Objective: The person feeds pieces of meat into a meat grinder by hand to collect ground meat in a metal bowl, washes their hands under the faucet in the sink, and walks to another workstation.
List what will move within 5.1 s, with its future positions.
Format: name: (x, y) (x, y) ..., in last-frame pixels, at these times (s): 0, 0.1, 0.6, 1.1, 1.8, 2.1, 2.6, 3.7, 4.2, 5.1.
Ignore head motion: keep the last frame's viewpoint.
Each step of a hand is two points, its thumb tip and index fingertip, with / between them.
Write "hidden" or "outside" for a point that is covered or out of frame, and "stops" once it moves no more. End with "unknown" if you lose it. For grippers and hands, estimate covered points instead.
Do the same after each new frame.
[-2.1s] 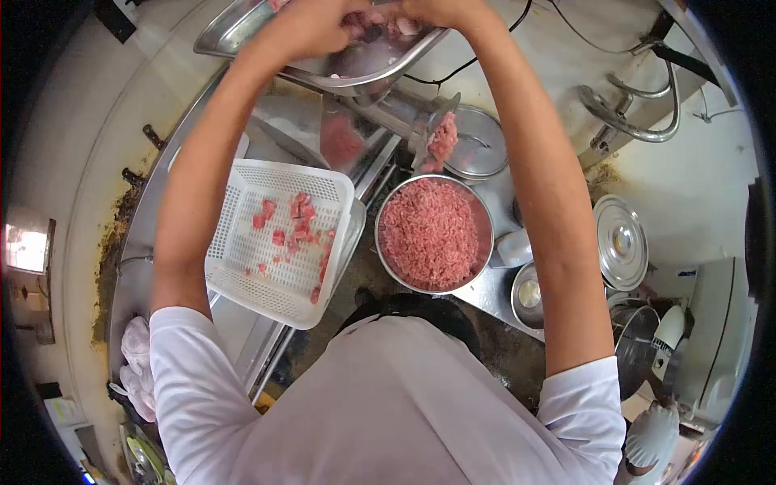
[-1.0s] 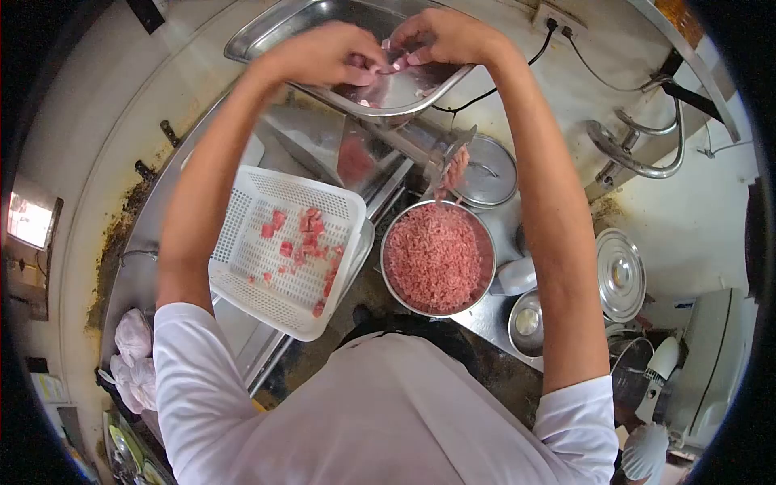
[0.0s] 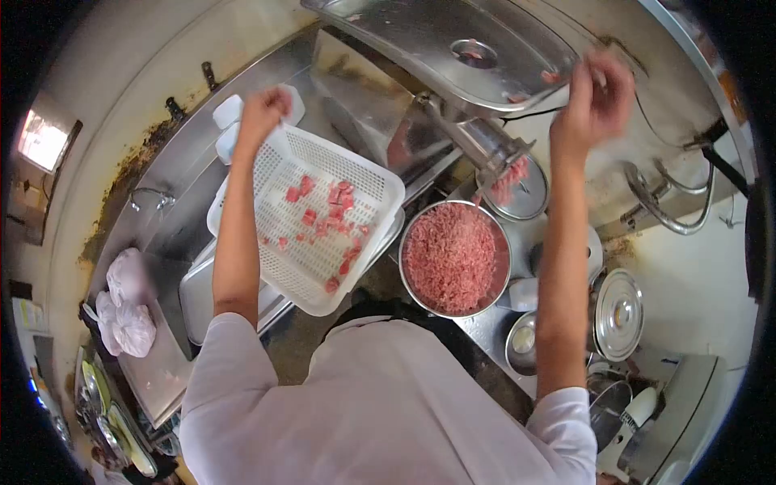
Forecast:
handful of raw meat chunks: (330, 210) (330, 210) (341, 232) (340, 261) (327, 227) (299, 194) (423, 23) (470, 49) (511, 41) hidden
left hand: (283, 110)/(290, 109) (295, 153)/(293, 152) (317, 204)/(315, 183) (325, 273)/(320, 256) (322, 212)/(322, 208) (300, 188)/(289, 167) (428, 2)/outside (477, 47)/(458, 23) (430, 1)/outside (348, 251)/(354, 245)
right hand: (563, 63)/(574, 56) (495, 145)/(499, 139) (361, 211)/(353, 199) (357, 240)/(352, 214) (345, 236)/(329, 211) (312, 216)/(299, 183) (422, 22)/outside (496, 64)/(493, 52) (509, 47)/(506, 41) (511, 49)/(501, 41)

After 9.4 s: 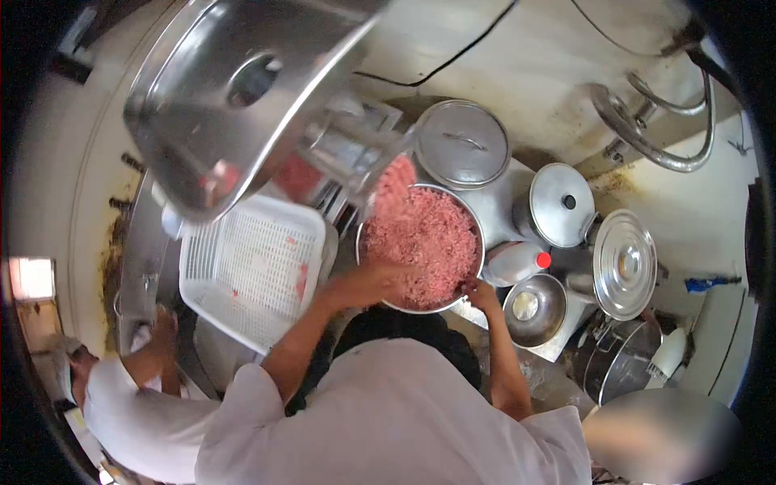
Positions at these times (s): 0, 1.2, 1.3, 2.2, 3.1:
left hand: (397, 289)/(411, 264) (295, 270)/(296, 266) (256, 252)/(256, 246) (228, 52)/(235, 27) (216, 75)/(226, 67)
right hand: (459, 287)/(467, 280) (234, 63)/(254, 43) (250, 58)/(264, 40) (284, 60)/(279, 50) (272, 31)/(252, 26)

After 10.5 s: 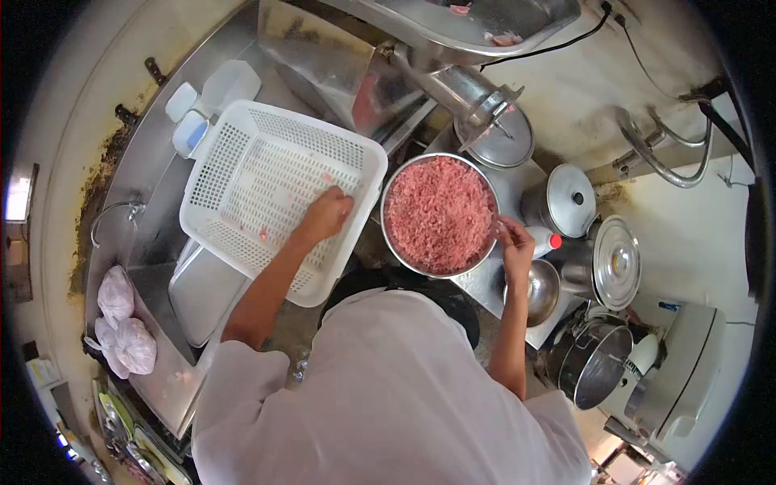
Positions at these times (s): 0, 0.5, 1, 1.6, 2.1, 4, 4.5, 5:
left hand: (344, 213)/(348, 206) (170, 41)/(170, 15) outside outside outside unknown
right hand: (501, 227)/(501, 218) (505, 239)/(504, 230) (508, 242)/(509, 232) (500, 229)/(501, 219) (487, 128)/(511, 108) unknown

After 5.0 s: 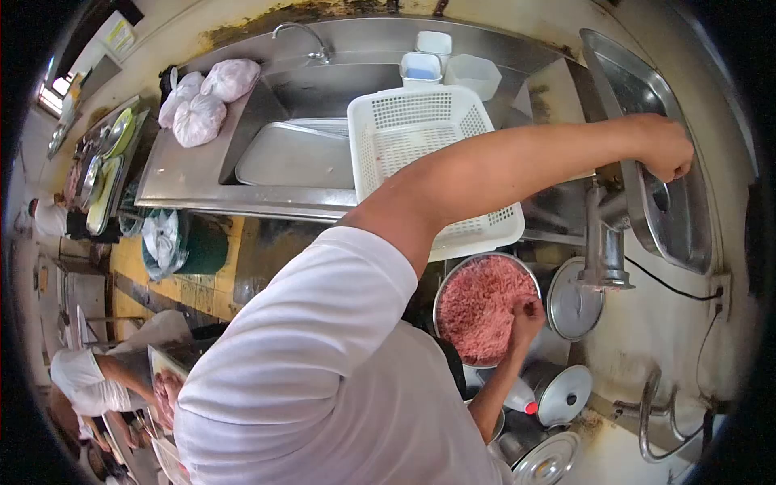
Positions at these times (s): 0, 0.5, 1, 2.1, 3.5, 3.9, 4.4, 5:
left hand: (666, 173)/(671, 177) (641, 122)/(650, 118) (320, 74)/(322, 70) (281, 50)/(285, 50) (311, 71)/(305, 70) (310, 72)/(301, 71) (321, 111)/(319, 110) (308, 120)/(308, 118)
right hand: (517, 300)/(521, 300) (515, 277)/(518, 271) (459, 211)/(459, 208) (280, 53)/(277, 55) (296, 94)/(298, 90) (312, 131)/(319, 122) (394, 213)/(409, 210) (513, 297)/(519, 287)

